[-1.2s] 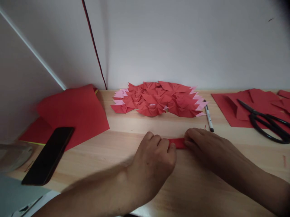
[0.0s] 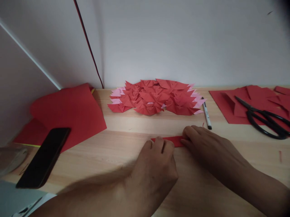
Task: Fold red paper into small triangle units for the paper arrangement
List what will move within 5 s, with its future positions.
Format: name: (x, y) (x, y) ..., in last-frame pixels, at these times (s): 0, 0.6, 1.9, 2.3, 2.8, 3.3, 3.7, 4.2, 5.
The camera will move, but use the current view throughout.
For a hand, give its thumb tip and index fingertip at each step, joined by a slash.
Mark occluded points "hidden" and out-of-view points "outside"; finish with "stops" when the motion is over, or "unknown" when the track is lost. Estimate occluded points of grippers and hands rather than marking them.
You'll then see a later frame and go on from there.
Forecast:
folded red paper strip: (173, 142) (176, 142) (178, 144) (178, 146) (175, 143) (179, 142) (180, 143) (171, 145) (176, 144)
left hand: (169, 154)/(171, 148) (167, 158)/(171, 145) (187, 194)/(179, 151) (188, 185)/(175, 144) (179, 174)/(176, 143) unknown
right hand: (188, 137)/(191, 146) (194, 160)/(178, 141) (183, 171)/(177, 148) (189, 175)/(178, 145) (176, 166)/(172, 140) (196, 167)/(193, 141) (170, 166)/(168, 139) (172, 166)/(169, 140) (186, 163)/(182, 139)

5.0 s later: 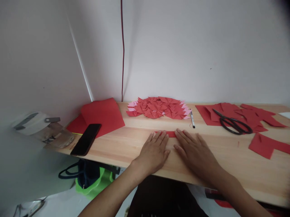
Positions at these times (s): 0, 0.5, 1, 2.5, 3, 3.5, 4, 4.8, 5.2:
folded red paper strip: (171, 134) (171, 134) (171, 134) (178, 141) (179, 139) (181, 140) stops
left hand: (170, 150)/(169, 136) (169, 150)/(169, 136) (170, 151)/(169, 136) (177, 145)/(178, 140) (177, 136)/(177, 139) (176, 136)/(175, 141) (181, 140)/(183, 139) (178, 139)/(180, 139) (177, 140)/(181, 141)
right hand: (177, 146)/(176, 133) (176, 145)/(175, 130) (178, 146)/(175, 133) (188, 142)/(181, 136) (187, 140)/(181, 137) (188, 138)/(184, 139) (187, 137)/(183, 140) (186, 140)/(180, 139) (186, 139)/(181, 142)

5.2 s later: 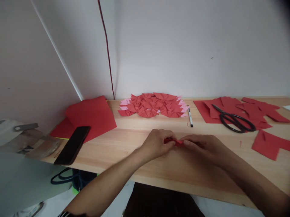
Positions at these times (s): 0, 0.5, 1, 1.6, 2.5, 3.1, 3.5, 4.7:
folded red paper strip: (178, 143) (178, 145) (177, 145) (175, 138) (172, 136) (172, 134) (166, 131) (162, 129)
left hand: (173, 143)/(178, 145) (174, 144)/(179, 146) (173, 145)/(179, 146) (173, 137)/(173, 139) (170, 139)/(169, 141) (171, 137)/(167, 140) (165, 132)/(161, 135) (158, 129)/(156, 132)
right hand: (184, 143)/(178, 145) (183, 141)/(181, 146) (181, 141)/(180, 147) (182, 137)/(180, 140) (180, 136)/(179, 140) (177, 134)/(179, 139) (170, 130)/(172, 135) (167, 128)/(168, 132)

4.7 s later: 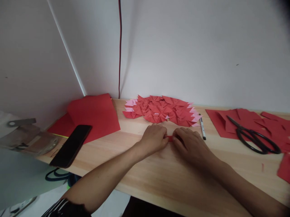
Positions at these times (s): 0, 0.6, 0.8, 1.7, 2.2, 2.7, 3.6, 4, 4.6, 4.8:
left hand: (166, 137)/(164, 140) (167, 137)/(164, 140) (167, 138)/(163, 140) (167, 138)/(162, 139) (167, 138)/(162, 140) (169, 139)/(165, 139) (164, 138)/(164, 138) (165, 146)/(168, 147) (164, 144)/(166, 146) (164, 143)/(167, 146)

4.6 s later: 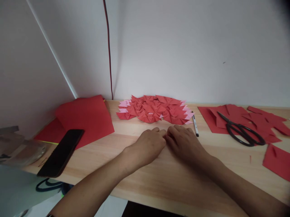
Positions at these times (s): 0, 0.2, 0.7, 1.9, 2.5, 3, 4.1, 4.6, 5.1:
right hand: (168, 136)/(171, 139) (169, 136)/(171, 140) (168, 136)/(171, 140) (173, 155)/(166, 141) (172, 151)/(166, 141) (181, 150)/(171, 148) (175, 153)/(168, 144) (174, 152)/(170, 145) (173, 150)/(172, 146)

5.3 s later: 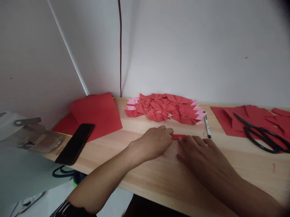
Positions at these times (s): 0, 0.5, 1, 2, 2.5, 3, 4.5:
folded red paper strip: (175, 137) (175, 137) (176, 137) (176, 137) (178, 139) (178, 140) (183, 140)
left hand: (165, 141)/(164, 147) (164, 141)/(165, 146) (165, 139)/(166, 145) (168, 138)/(170, 138) (174, 137)/(176, 140) (176, 139)/(177, 142) (186, 138)/(186, 140)
right hand: (183, 150)/(181, 146) (183, 152)/(177, 143) (181, 152)/(176, 141) (180, 138)/(181, 141) (186, 135)/(185, 139) (184, 137)/(182, 142) (184, 130)/(188, 137)

